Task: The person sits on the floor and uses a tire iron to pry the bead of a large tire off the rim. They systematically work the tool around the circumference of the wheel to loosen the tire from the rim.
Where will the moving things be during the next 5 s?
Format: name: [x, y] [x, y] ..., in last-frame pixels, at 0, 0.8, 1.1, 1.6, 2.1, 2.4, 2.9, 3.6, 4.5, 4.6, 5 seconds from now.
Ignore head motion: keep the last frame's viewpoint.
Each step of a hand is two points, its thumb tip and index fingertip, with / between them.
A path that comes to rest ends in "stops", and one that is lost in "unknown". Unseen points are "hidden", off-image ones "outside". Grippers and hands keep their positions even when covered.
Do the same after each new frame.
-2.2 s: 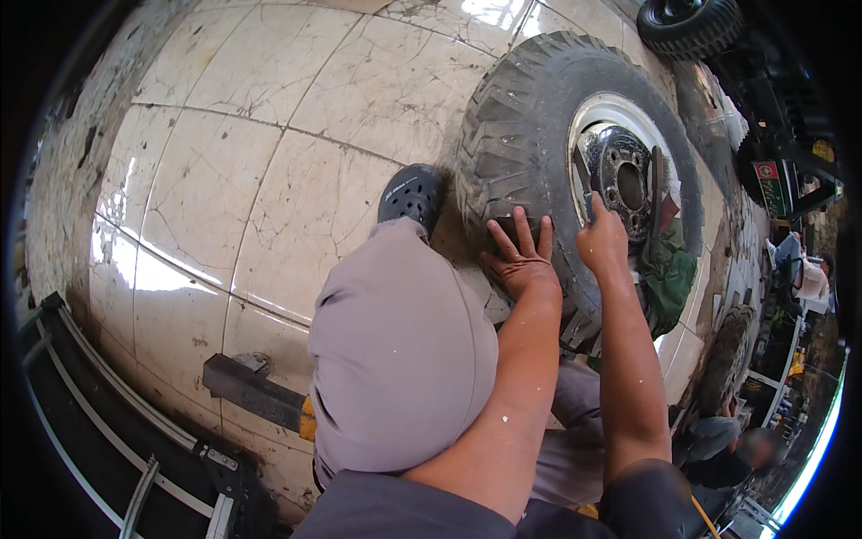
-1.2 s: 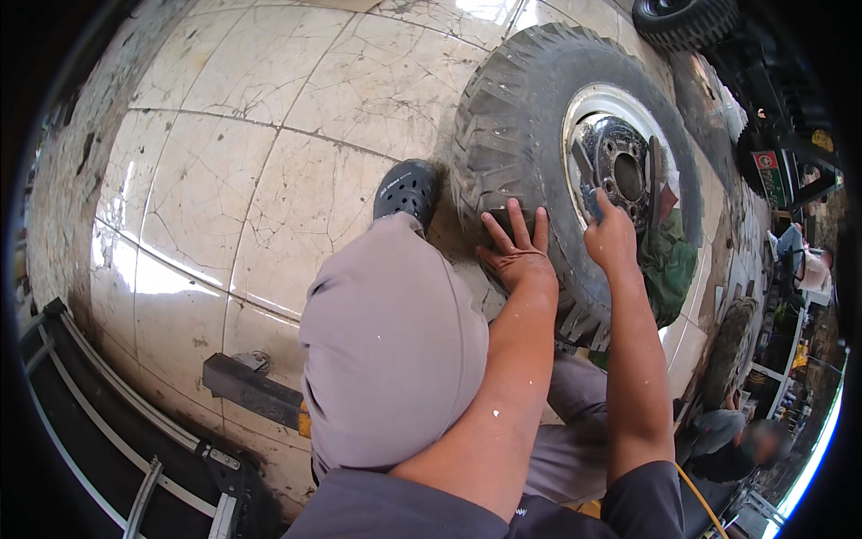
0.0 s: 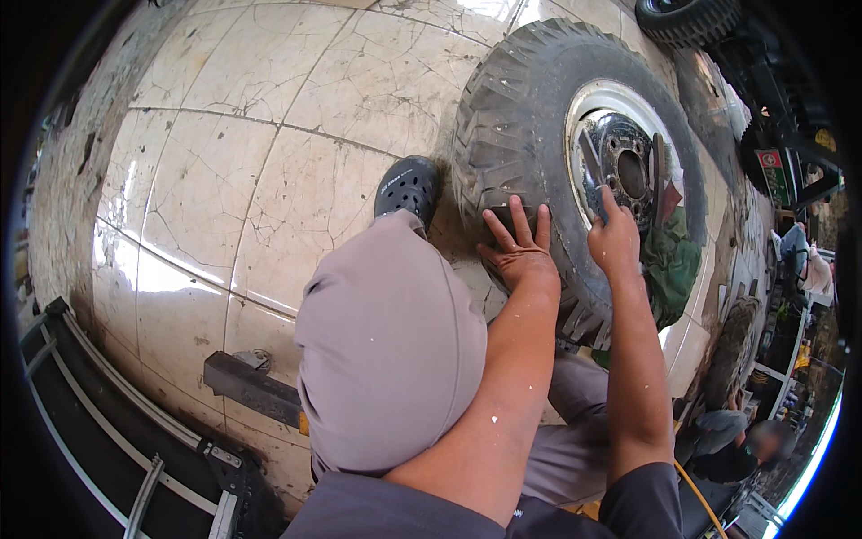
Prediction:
flat metal scraper with blue handle: [598, 185] [592, 173] [594, 166] [595, 157] [598, 153] [595, 175] [578, 202] [575, 201] [580, 201] stops
right hand: [599, 219]/[602, 186] [599, 198]/[602, 168] [600, 193]/[603, 166] [599, 188]/[604, 160] [599, 184]/[606, 157] [594, 198]/[602, 174] [574, 220]/[587, 196] [573, 215]/[579, 196] [581, 216]/[584, 204] stops

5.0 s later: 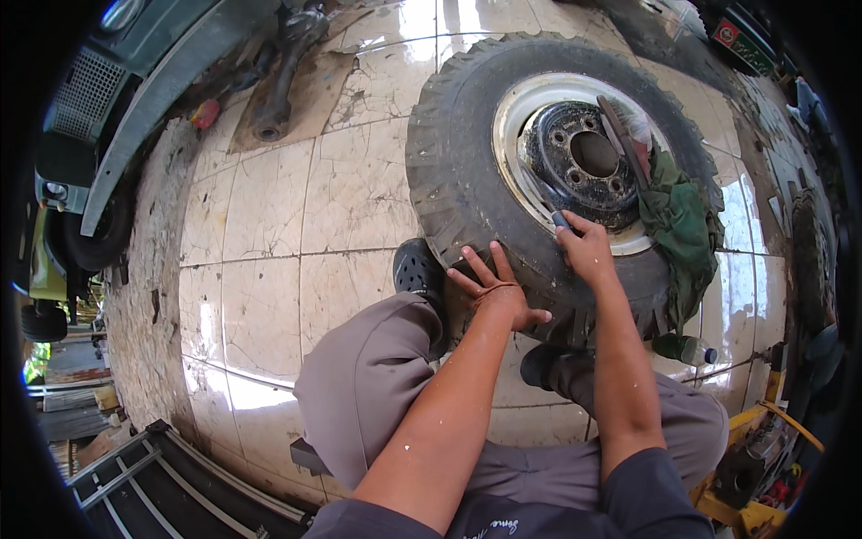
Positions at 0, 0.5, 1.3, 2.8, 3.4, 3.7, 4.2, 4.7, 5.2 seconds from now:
flat metal scraper with blue handle: [556, 214] [568, 215] [563, 219] [561, 220] [563, 223] [595, 220] [610, 253] [639, 265] [623, 262]
right hand: [556, 230]/[560, 218] [569, 230]/[570, 213] [574, 234]/[572, 216] [566, 232]/[566, 219] [566, 238]/[569, 225] [601, 240]/[601, 219] [605, 272]/[604, 265] [642, 282]/[639, 255] [628, 275]/[623, 250]

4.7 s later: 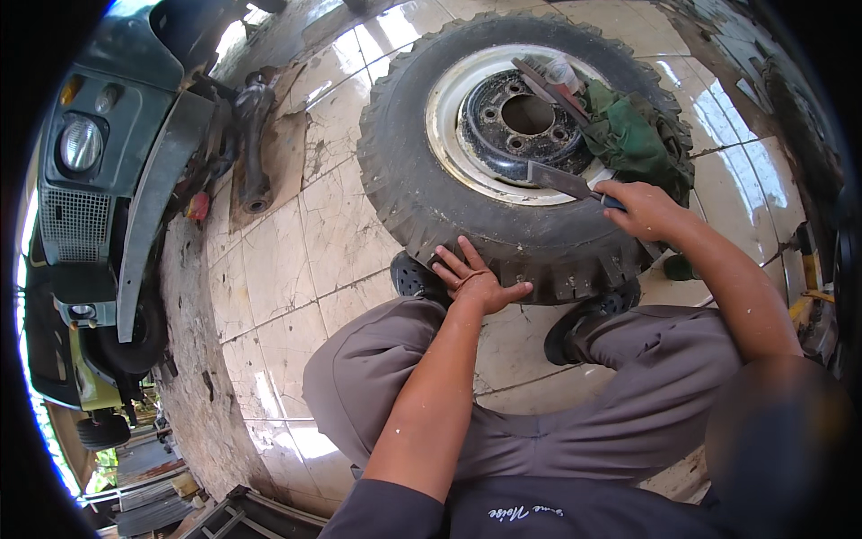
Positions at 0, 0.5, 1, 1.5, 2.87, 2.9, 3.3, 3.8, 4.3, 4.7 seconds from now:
flat metal scraper with blue handle: [599, 198] [587, 202] [567, 194] [569, 192] [583, 196] [585, 194] [579, 204] [564, 199] stops
right hand: [608, 214]/[596, 189] [596, 212]/[584, 191] [582, 203]/[568, 186] [588, 202]/[570, 184] [592, 202]/[569, 177] [592, 203]/[568, 179] [590, 206]/[571, 198] [580, 203]/[563, 196] stops

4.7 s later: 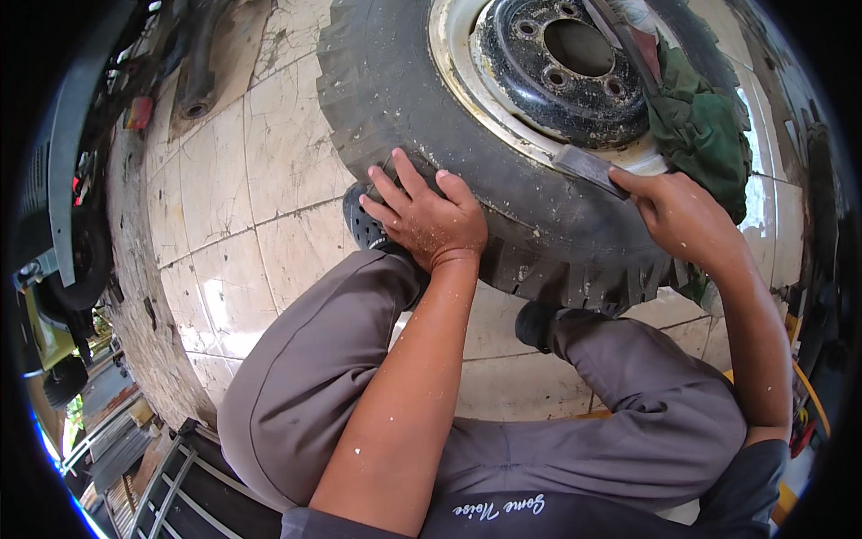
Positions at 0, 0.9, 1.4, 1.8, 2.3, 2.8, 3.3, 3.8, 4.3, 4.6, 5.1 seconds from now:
flat metal scraper with blue handle: [622, 186] [632, 175] [627, 170] [624, 177] [616, 169] [619, 170] [611, 169] [609, 168] [589, 155] [597, 159] [622, 147]
right hand: [637, 194]/[612, 171] [642, 187]/[618, 158] [632, 184]/[619, 153] [625, 187]/[609, 165] [618, 181]/[605, 164] [613, 176]/[596, 161] [610, 176]/[592, 159] [603, 174]/[588, 158] [584, 163]/[567, 147] [593, 171]/[575, 151] [609, 157]/[581, 143]

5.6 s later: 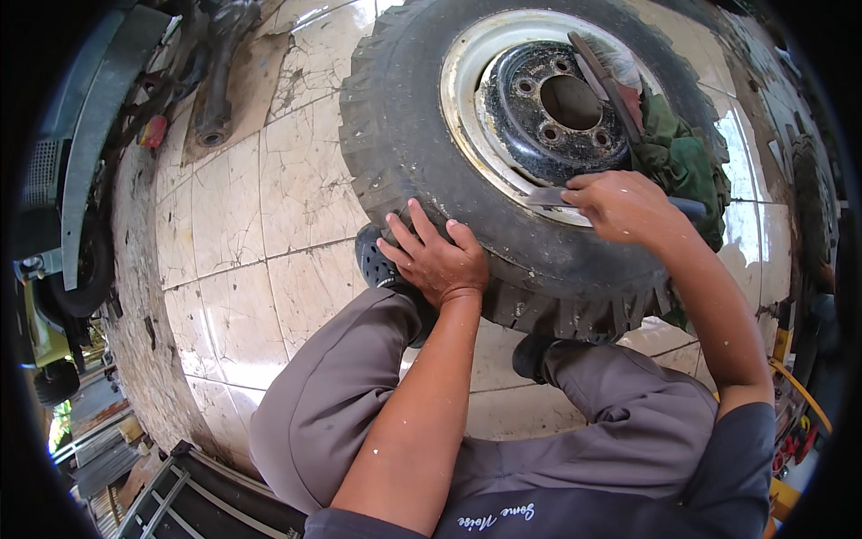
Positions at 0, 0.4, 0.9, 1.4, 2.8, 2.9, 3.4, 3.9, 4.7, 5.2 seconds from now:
flat metal scraper with blue handle: [610, 202] [605, 194] [614, 213] [627, 221] [630, 223] [624, 216] [622, 216] [623, 217] [623, 217] [610, 211]
right hand: [593, 211]/[571, 198] [584, 203]/[566, 195] [591, 219]/[572, 207] [602, 224]/[586, 206] [599, 221]/[584, 207] [597, 216]/[584, 206] [590, 219]/[582, 209] [593, 221]/[578, 205] [593, 219]/[578, 202] [583, 215]/[569, 201]

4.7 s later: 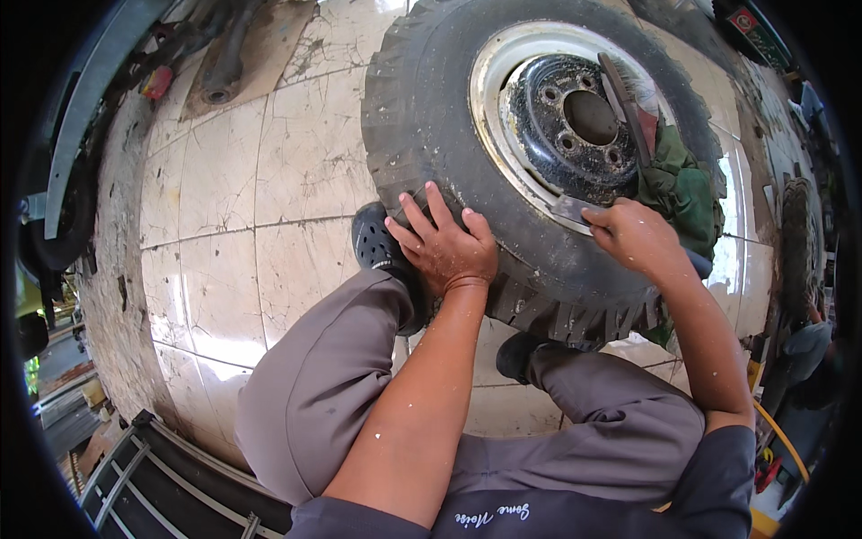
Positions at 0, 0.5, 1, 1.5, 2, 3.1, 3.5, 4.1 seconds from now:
flat metal scraper with blue handle: [629, 232] [617, 224] [610, 240] [601, 231] stops
right hand: [601, 229]/[587, 211] [592, 224]/[579, 209] [601, 238]/[590, 207] [601, 250]/[573, 206] [602, 251]/[573, 209] [602, 251]/[574, 209] [605, 248]/[574, 209] [609, 245]/[580, 213]

